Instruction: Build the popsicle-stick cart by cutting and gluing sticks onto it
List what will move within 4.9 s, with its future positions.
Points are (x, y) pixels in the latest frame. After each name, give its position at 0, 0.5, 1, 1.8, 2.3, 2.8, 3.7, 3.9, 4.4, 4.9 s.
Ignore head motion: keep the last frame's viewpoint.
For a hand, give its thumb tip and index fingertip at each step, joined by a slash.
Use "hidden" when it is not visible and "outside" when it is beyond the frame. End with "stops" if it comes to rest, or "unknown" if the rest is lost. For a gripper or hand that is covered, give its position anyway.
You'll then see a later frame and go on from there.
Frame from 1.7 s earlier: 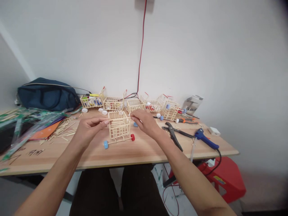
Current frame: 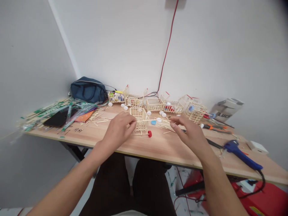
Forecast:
dark metal cutting pliers: (212, 143) (212, 143) (212, 143) (194, 138) (204, 141) (221, 147) (184, 162) (180, 157) (178, 150) (180, 148)
thin wooden stick: hidden hidden hidden (166, 132) (158, 133) (163, 142) (154, 139) (151, 138) (141, 146) (153, 155)
left hand: (134, 122)/(135, 126) (126, 115)/(126, 118) (127, 115)/(127, 119) (157, 142)/(154, 147) (157, 141)/(155, 145) (164, 148)/(163, 151) (152, 150)/(154, 156) (150, 148)/(151, 154) (146, 148)/(143, 155) (157, 155)/(156, 165)
right hand: (172, 124)/(169, 120) (155, 121)/(150, 113) (154, 121)/(150, 114) (205, 140)/(204, 137) unknown

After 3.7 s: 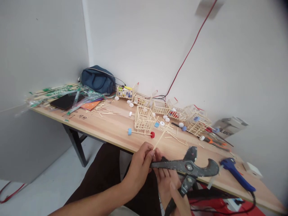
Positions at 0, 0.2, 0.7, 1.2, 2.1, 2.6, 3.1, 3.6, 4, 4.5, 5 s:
dark metal cutting pliers: (188, 169) (185, 163) (184, 157) (184, 155) (173, 141) (175, 108) (167, 104) (165, 105) (163, 104) stops
thin wooden stick: (159, 140) (156, 139) (147, 145) (157, 156) (164, 166) (164, 127) (154, 114) (152, 113) stops
left hand: (156, 151)/(157, 157) (154, 148)/(154, 155) (151, 148)/(147, 154) (162, 157)/(158, 167) (148, 138)/(151, 140) (147, 115)/(147, 117) (145, 111)/(145, 112) (141, 110)/(143, 110) (140, 113)/(142, 112) stops
right hand: (171, 178)/(163, 158) (174, 171)/(164, 155) (194, 162)/(166, 158) (171, 158)/(166, 157) (157, 152)/(158, 156) (164, 124)/(166, 123) (161, 117)/(163, 115) (160, 116)/(162, 114) stops

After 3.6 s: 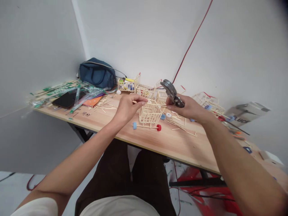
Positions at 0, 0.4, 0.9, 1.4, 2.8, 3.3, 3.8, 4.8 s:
thin wooden stick: (158, 105) (156, 106) (156, 106) (155, 106) (155, 106) (155, 106) (155, 106) (168, 112)
left hand: (145, 103)/(148, 102) (144, 105)/(147, 104) (144, 105)/(147, 105) (145, 105)/(147, 105) (144, 106)/(147, 105) (145, 107)/(147, 105) (145, 107)/(147, 105) (167, 112)/(166, 113)
right hand: (166, 107)/(168, 105) (165, 107)/(167, 105) (165, 108)/(166, 106) (165, 108)/(166, 105) (166, 109)/(167, 106) (166, 109)/(168, 107) (166, 109)/(168, 106) (169, 114)/(169, 106)

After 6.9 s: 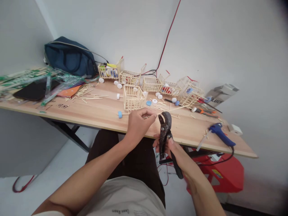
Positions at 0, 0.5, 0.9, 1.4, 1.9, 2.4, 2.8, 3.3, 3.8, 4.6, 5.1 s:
dark metal cutting pliers: (165, 135) (165, 134) (180, 119) (171, 118) (179, 125) (178, 126) (172, 132) (163, 134) (161, 135) stops
thin wooden stick: (167, 112) (170, 116) (164, 112) (198, 138) (200, 167) (204, 188) (172, 112) (172, 117) (169, 120) (166, 121) (166, 121)
left hand: (155, 115)/(157, 118) (156, 119)/(159, 122) (152, 120)/(150, 123) (180, 140)/(175, 144) (174, 151)/(171, 152) (175, 165)/(175, 165) (158, 122)/(156, 124) (154, 121)/(157, 124) (152, 122)/(155, 124) (152, 123)/(151, 126) (151, 123)/(153, 127)
right hand: (168, 138)/(155, 138) (166, 139)/(156, 136) (176, 127)/(185, 121) (174, 119)/(178, 126) (182, 131)/(171, 126) (179, 138)/(163, 129) (182, 146)/(162, 135) (167, 150)/(159, 138) (162, 148)/(156, 139) (159, 148)/(154, 140) (159, 148)/(156, 140)

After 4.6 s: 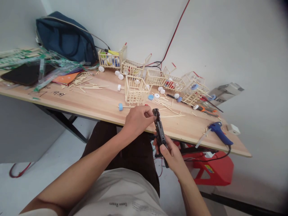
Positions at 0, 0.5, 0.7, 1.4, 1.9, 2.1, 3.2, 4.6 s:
dark metal cutting pliers: (159, 131) (160, 131) (163, 130) (173, 115) (178, 111) (178, 111) (175, 113) (175, 113)
thin wooden stick: (169, 116) (169, 116) (171, 115) (168, 106) (168, 104) (168, 105) (167, 106) (166, 106)
left hand: (154, 117)/(153, 121) (153, 118)/(155, 121) (154, 118)/(156, 121) (165, 106)/(167, 109) (158, 108)/(162, 111) (158, 109)/(161, 110) (156, 110)/(158, 110) (155, 111)/(158, 110)
right hand: (160, 143)/(154, 135) (159, 143)/(156, 135) (160, 142)/(157, 136) (169, 123)/(169, 132) (175, 116)/(181, 129) (175, 117)/(179, 130) (171, 118)/(181, 131) (171, 118)/(180, 130)

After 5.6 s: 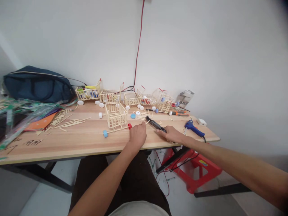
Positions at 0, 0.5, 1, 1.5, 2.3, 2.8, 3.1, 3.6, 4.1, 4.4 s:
dark metal cutting pliers: (156, 125) (162, 110) (144, 103) (142, 104) (157, 105) (160, 115) (159, 115) (164, 117) (161, 118) (159, 121)
thin wooden stick: (147, 122) (146, 119) (146, 119) (144, 119) (146, 116) (144, 123) (145, 128) (153, 139) (148, 141) (146, 145)
short wooden stick piece: hidden hidden hidden hidden (151, 118) (148, 123) (149, 127) (154, 140) (150, 142) (147, 145)
left hand: (140, 128)/(142, 127) (144, 125)/(144, 125) (144, 125)/(145, 126) (143, 124)/(144, 126) (150, 118)/(147, 123) (150, 128)/(145, 134) (150, 134)/(146, 139) (155, 139)/(157, 149) (148, 148)/(149, 156) (146, 152)/(148, 158)
right hand: (155, 130)/(165, 138) (161, 118)/(163, 121) (147, 110)/(146, 111) (147, 111)/(144, 111) (155, 115)/(150, 115) (152, 126)/(149, 125) (149, 127)/(148, 127) (154, 128)/(155, 133) (150, 129)/(151, 134) (148, 132)/(149, 139)

